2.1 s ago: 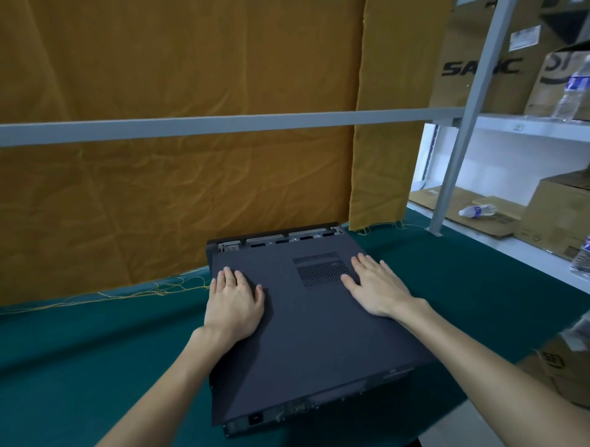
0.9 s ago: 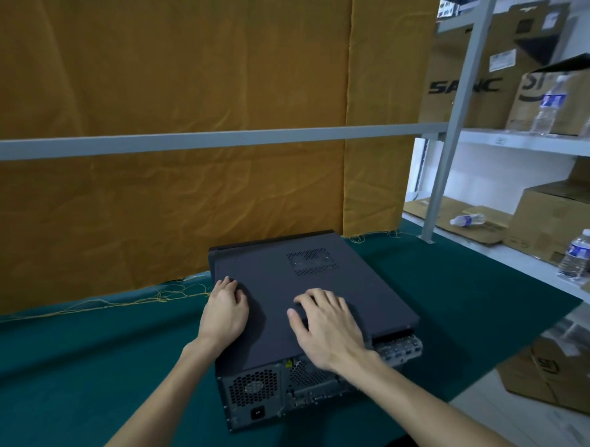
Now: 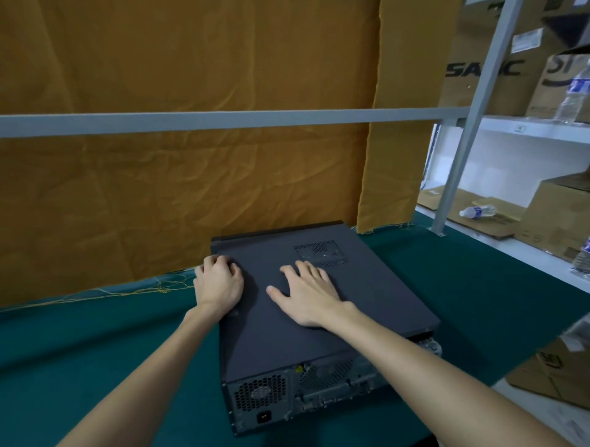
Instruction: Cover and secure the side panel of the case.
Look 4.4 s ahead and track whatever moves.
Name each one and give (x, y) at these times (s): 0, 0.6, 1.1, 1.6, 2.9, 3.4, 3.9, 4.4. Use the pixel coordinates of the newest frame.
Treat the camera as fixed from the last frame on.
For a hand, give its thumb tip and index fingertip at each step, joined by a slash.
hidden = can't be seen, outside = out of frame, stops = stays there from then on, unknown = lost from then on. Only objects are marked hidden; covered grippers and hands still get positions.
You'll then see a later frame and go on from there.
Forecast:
dark gray computer side panel: (312, 295) (322, 306) (321, 294) (314, 286) (302, 290) stops
hinged metal expansion slot latch: (431, 348) (431, 348) (431, 348) (431, 348) (431, 348) (427, 360) (422, 346) (408, 338)
left hand: (233, 263)/(230, 259) (226, 240)/(220, 237) (219, 264)/(232, 272) (220, 293)/(227, 303) (420, 384)/(393, 306) (411, 364)/(393, 307) (413, 350)/(396, 317) (402, 332)/(398, 308)
right hand: (269, 285)/(283, 265) (230, 246)/(241, 228) (232, 266)/(238, 249) (241, 322)/(245, 301) (414, 306)/(400, 300) (430, 299)/(406, 303) (431, 302)/(406, 301) (418, 342)/(408, 304)

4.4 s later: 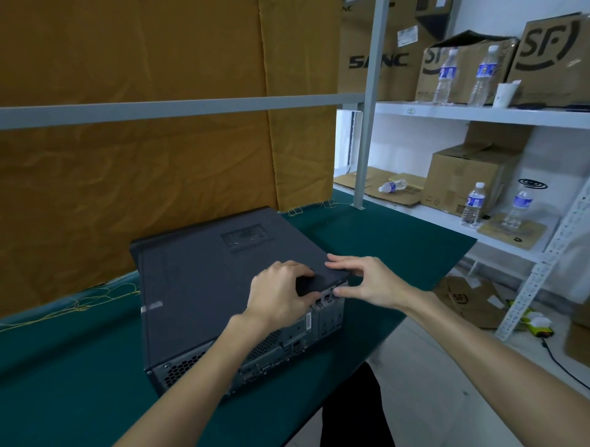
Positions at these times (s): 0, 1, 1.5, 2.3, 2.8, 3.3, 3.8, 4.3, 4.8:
gray and white screwdriver: hidden hidden hidden hidden (298, 257) (306, 232) (290, 231) (284, 227) (300, 191)
left hand: (319, 289)/(315, 270) (238, 217)/(225, 216) (233, 217)/(223, 213) (281, 225)/(278, 218) (285, 221)/(283, 215) (280, 218)/(281, 214) (276, 217)/(280, 213) (275, 218)/(279, 214) (283, 199)/(284, 193)
right hand: (335, 295)/(325, 265) (254, 219)/(265, 204) (255, 221)/(267, 205) (316, 228)/(313, 230) (304, 267)/(303, 266) (301, 240)/(300, 238) (286, 240)/(290, 237) (287, 235)/(285, 234) (284, 200)/(286, 201)

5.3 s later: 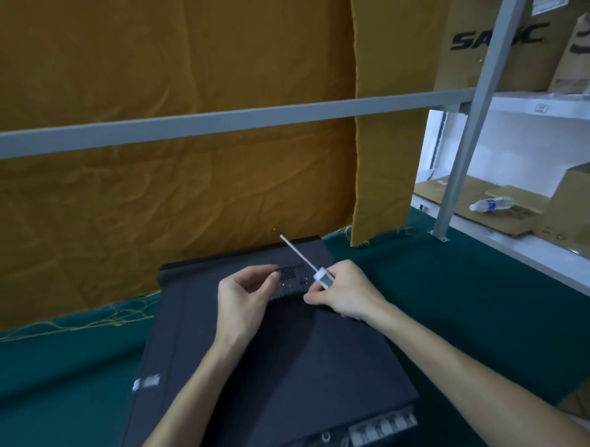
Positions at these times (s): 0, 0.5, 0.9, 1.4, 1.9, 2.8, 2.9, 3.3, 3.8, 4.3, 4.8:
gray and white screwdriver: (323, 277) (316, 306) (268, 442) outside outside outside outside outside outside outside outside
small dark screw: (278, 270) (238, 309) (201, 352) outside outside outside outside outside outside outside outside
left hand: (277, 275)/(279, 270) (230, 313)/(238, 304) (190, 345)/(204, 333) outside/(196, 429) outside outside outside outside outside outside outside
right hand: (306, 299)/(316, 301) (293, 310)/(322, 326) (247, 442)/(246, 440) outside outside outside outside outside outside outside outside

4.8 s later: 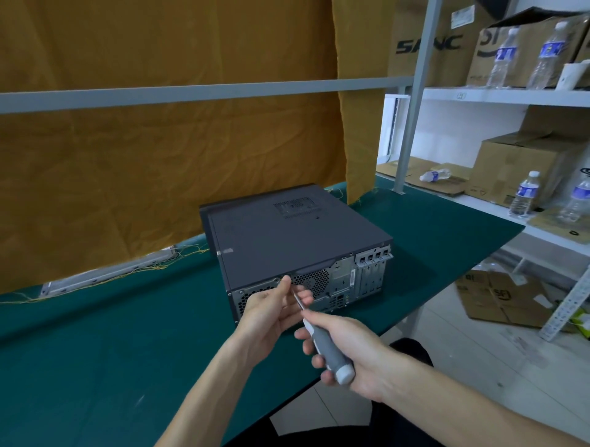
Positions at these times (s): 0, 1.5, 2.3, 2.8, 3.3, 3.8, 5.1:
gray and white screwdriver: (313, 325) (314, 326) (309, 323) (313, 323) (311, 326) (362, 215) (384, 241)
small dark screw: (317, 218) (317, 218) (317, 218) (317, 218) (317, 218) (311, 224) (338, 202)
left hand: (292, 278)/(305, 291) (276, 279)/(272, 264) (275, 281)/(271, 266) (276, 282)/(272, 266) (277, 281)/(273, 265) (317, 225)/(310, 216) (339, 196)/(344, 198)
right hand: (299, 314)/(295, 338) (287, 318)/(298, 334) (301, 303)/(298, 327) (296, 306)/(305, 324) (295, 306)/(302, 324) (349, 217)/(353, 215) (374, 247)/(368, 227)

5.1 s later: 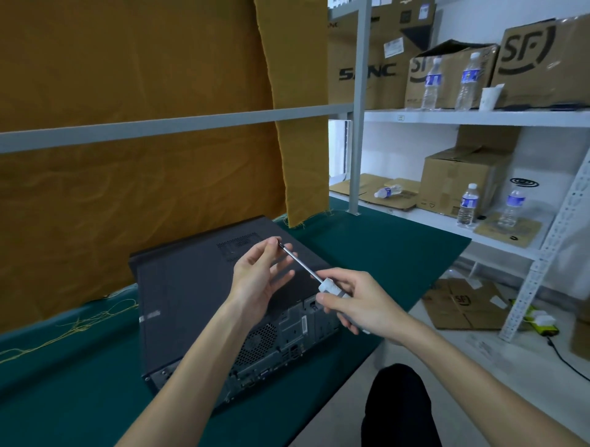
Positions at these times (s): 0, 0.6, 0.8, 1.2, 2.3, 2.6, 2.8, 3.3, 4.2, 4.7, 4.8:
gray and white screwdriver: (329, 287) (385, 326) (392, 328) (394, 331) (400, 335) (399, 334) (401, 335) (398, 340) (380, 319) stops
small dark screw: (279, 242) (333, 284) (338, 284) (337, 288) (343, 296) (341, 298) (341, 297) (346, 296) (341, 289) stops
left hand: (276, 239)/(284, 240) (331, 282)/(338, 283) (336, 285)/(342, 283) (341, 283)/(347, 285) (345, 294)/(350, 295) (340, 297)/(344, 297) (339, 295)/(344, 295) (346, 294)/(353, 297) (349, 293)/(354, 289) (354, 292)/(364, 294) (352, 294)/(364, 296)
right hand: (318, 294)/(311, 272) (372, 331)/(380, 328) (378, 332)/(387, 329) (379, 336)/(390, 332) (385, 342)/(395, 339) (386, 341)/(394, 343) (389, 332)/(390, 347) (388, 325)/(385, 347) (374, 313)/(381, 340) (380, 311)/(380, 329) (372, 314)/(377, 328)

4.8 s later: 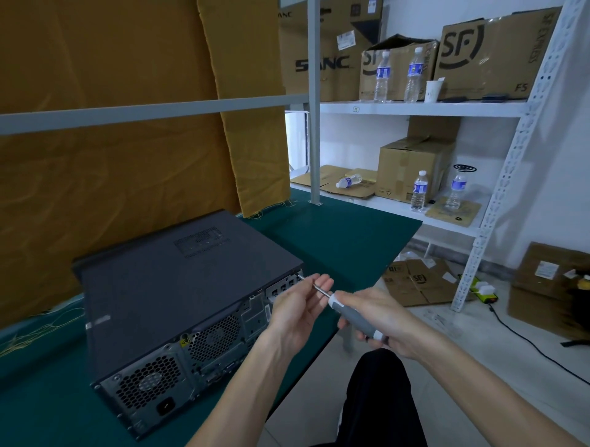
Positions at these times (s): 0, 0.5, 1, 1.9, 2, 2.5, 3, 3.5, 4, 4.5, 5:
left hand: (312, 279)/(323, 280) (318, 275)/(325, 284) (283, 281)/(275, 267) (290, 270)/(284, 252) (290, 268)/(284, 253) (289, 271)/(282, 255) stops
right hand: (330, 296)/(335, 308) (340, 311)/(352, 305) (340, 294)/(347, 311) (329, 302)/(345, 298) (336, 288)/(342, 310) (325, 296)/(340, 307) (333, 304)/(353, 302) (326, 298)/(348, 309) (321, 289)/(345, 308) (322, 288)/(345, 311) (321, 294)/(349, 312)

